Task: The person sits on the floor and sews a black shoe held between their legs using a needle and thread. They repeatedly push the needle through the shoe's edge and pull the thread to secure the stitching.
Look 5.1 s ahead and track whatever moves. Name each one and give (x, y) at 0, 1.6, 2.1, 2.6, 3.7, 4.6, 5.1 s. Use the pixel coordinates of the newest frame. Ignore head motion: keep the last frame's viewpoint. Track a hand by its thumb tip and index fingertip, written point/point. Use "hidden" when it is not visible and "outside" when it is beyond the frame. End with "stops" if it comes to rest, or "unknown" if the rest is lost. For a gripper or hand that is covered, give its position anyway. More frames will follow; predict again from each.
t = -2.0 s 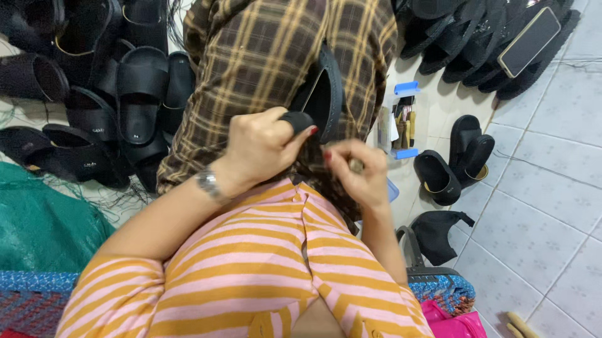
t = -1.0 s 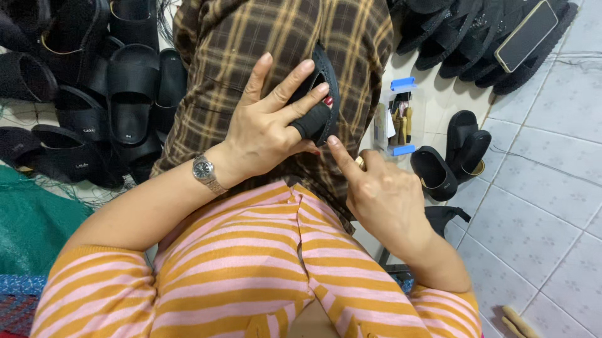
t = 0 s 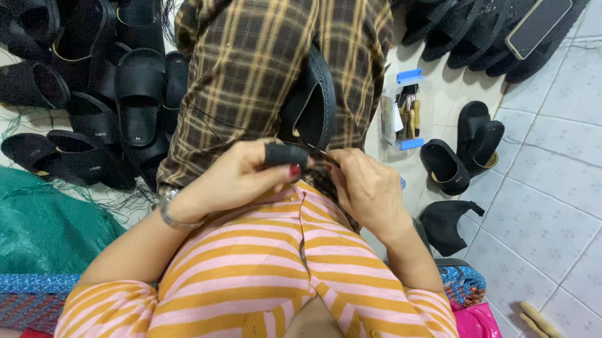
wooden-handled stitching awl: (330, 160) (557, 190) (347, 161) hidden (336, 162) (340, 169) (342, 173)
black sewing thread: (313, 155) (271, 134) (313, 144) (278, 149) hidden (299, 158) (310, 158)
left hand: (298, 174)/(305, 165) (87, 60)/(51, 37) (308, 134)/(288, 140) (181, 71)/(176, 91) (303, 165)/(292, 142) (288, 160)/(292, 149) (297, 172)/(299, 168)
right hand: (335, 167)/(329, 156) (544, 164)/(574, 166) (320, 149)/(321, 154) (360, 202)/(336, 188) (327, 171)/(316, 149) (359, 192)/(337, 171) (343, 182)/(319, 158)

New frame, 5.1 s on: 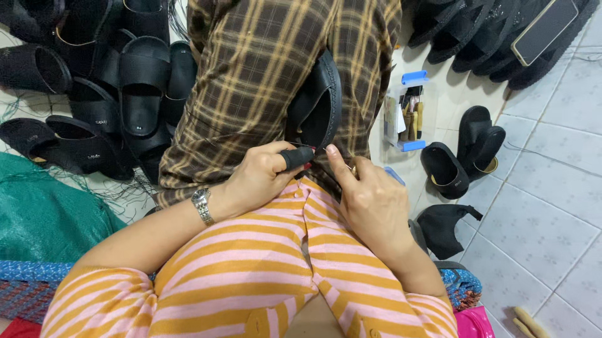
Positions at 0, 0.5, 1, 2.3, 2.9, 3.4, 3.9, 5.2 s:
black slide sandal: (317, 103) (317, 103) (322, 103) (318, 105) (323, 85) (322, 93) (319, 97) (319, 97)
wooden-handled stitching awl: (350, 168) (328, 155) hidden (539, 190) (353, 128) (347, 161) (357, 159) (330, 149)
black sewing thread: (317, 152) (302, 145) (326, 169) (278, 134) (297, 139) (314, 143) (269, 131) hidden
left hand: (303, 165)/(305, 162) (290, 148)/(291, 137) (298, 154)/(315, 133) (74, 48)/(52, 34) (318, 154)/(296, 149) (309, 115)/(295, 128) (102, 46)/(71, 55) (305, 166)/(290, 163)
right hand: (350, 177)/(328, 152) (334, 163)/(326, 153) (370, 208)/(354, 179) (527, 172)/(549, 175) (334, 113)/(347, 82) (320, 147)/(321, 155) (352, 173)/(338, 147) (318, 171)/(318, 156)

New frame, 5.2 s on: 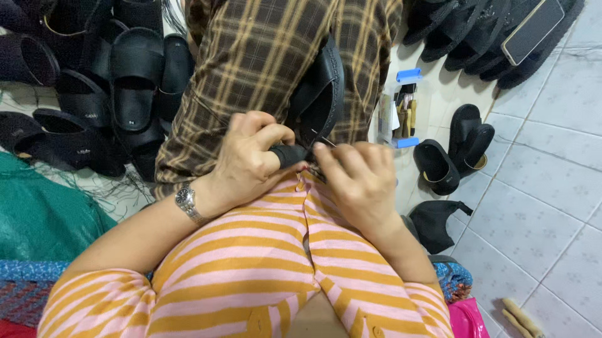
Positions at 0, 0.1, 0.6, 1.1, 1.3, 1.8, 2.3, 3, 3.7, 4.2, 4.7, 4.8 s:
wooden-handled stitching awl: (330, 144) (325, 143) (330, 147) (367, 180) (375, 179) (381, 171) (491, 186) (361, 169) (371, 175) (352, 154) (359, 153) (360, 151)
black sewing thread: hidden hidden (314, 145) (328, 164) (332, 164) (335, 161) (278, 135) (323, 155) (316, 143) (320, 139) (272, 127) (275, 129)
left hand: (305, 162)/(290, 158) (307, 167)/(293, 162) (303, 148)/(307, 141) (314, 145)/(320, 120) (315, 146)/(319, 122) (309, 147)/(313, 139) (153, 63)/(146, 60) (297, 162)/(298, 162) (304, 149)/(273, 155) (312, 109)/(298, 122) (110, 42)/(72, 20) (234, 91)/(182, 8)
right hand: (318, 166)/(318, 151) (317, 157)/(312, 149) (336, 156)/(332, 146) (338, 176)/(339, 173) (338, 184)/(346, 178) (358, 173)/(355, 170) (509, 178)/(522, 183) (337, 149)/(340, 147) (353, 154)/(356, 138) (326, 146)/(324, 150) (352, 166)/(338, 140) (351, 161)/(335, 137)

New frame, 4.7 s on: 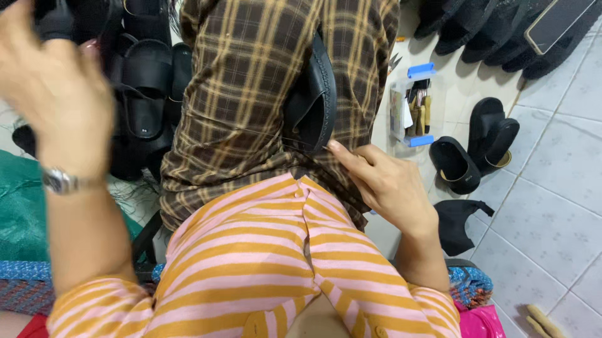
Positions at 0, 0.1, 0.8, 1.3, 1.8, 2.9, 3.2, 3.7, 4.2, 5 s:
black slide sandal: (313, 97) (313, 97) (319, 89) (314, 100) (314, 100) (314, 100) (327, 109) (314, 101) stops
wooden-handled stitching awl: (357, 158) (359, 155) (343, 152) (332, 163) (330, 162) (326, 158) (371, 183) (354, 172) (342, 161) (326, 164)
black sewing thread: (271, 131) (274, 133) (295, 150) (314, 165) (313, 165) (309, 154) hidden hidden hidden (310, 164)
left hand: (105, 58)/(67, 40) (224, 101)/(164, 22) (320, 149)/(318, 107) (297, 187)/(295, 178) (295, 187)/(300, 174) (301, 158)/(300, 149) (305, 169)/(311, 148) (312, 176)/(311, 117) (294, 171)/(286, 165) (298, 166)/(301, 151)
right hand: (352, 171)/(335, 146) (350, 166)/(332, 142) (339, 164)/(321, 137) (333, 173)/(335, 161) (336, 171)/(333, 163) (335, 170)/(324, 159) (370, 191)/(348, 168) (352, 189)/(329, 149) (339, 172)/(325, 148) (336, 170)/(330, 164)

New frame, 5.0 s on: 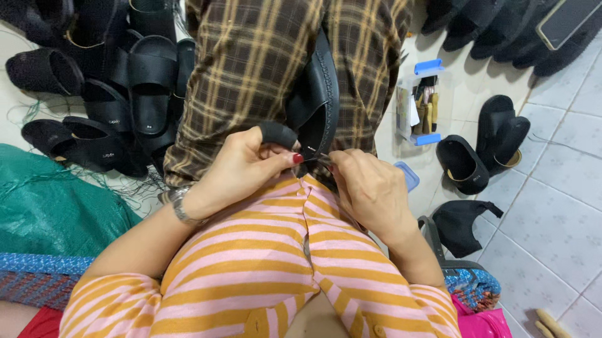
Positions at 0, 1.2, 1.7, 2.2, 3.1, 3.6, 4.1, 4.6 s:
wooden-handled stitching awl: (327, 158) (372, 169) (547, 178) (349, 167) (353, 194) (360, 153) (364, 157) (364, 159)
black sewing thread: (311, 158) (329, 161) (280, 142) (315, 155) (317, 167) (320, 142) (275, 133) hidden
left hand: (299, 161)/(302, 145) (309, 162)/(314, 148) (131, 56)/(99, 68) (304, 135)/(286, 145) (305, 158)/(284, 162) (307, 109)/(291, 123) (126, 66)/(96, 61) (321, 154)/(320, 104)
right hand: (337, 165)/(331, 158) (352, 172)/(342, 166) (539, 163)/(555, 164) (323, 154)/(324, 162) (329, 177)/(326, 177) (330, 144)/(327, 145) (354, 174)/(340, 146) (356, 173)/(334, 141)

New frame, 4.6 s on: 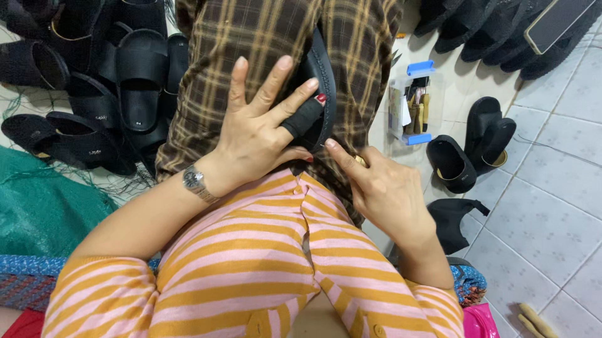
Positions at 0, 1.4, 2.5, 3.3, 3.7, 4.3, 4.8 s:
wooden-handled stitching awl: (359, 161) (376, 184) (434, 192) (347, 159) (352, 166) (356, 161) (357, 160)
black sewing thread: hidden (328, 169) (258, 116) (312, 145) (316, 150) (266, 136) (279, 145)
left hand: (316, 154)/(316, 104) (305, 169)/(319, 152) (193, 83)/(181, 85) (307, 126)/(289, 135) (297, 123)/(280, 136) (69, 44)/(47, 60) (313, 156)/(315, 109)
right hand: (351, 174)/(330, 142) (381, 197)/(346, 167) (449, 176)/(454, 171) (321, 145)/(322, 146) (327, 155)/(325, 155) (348, 174)/(333, 150) (354, 174)/(330, 142)

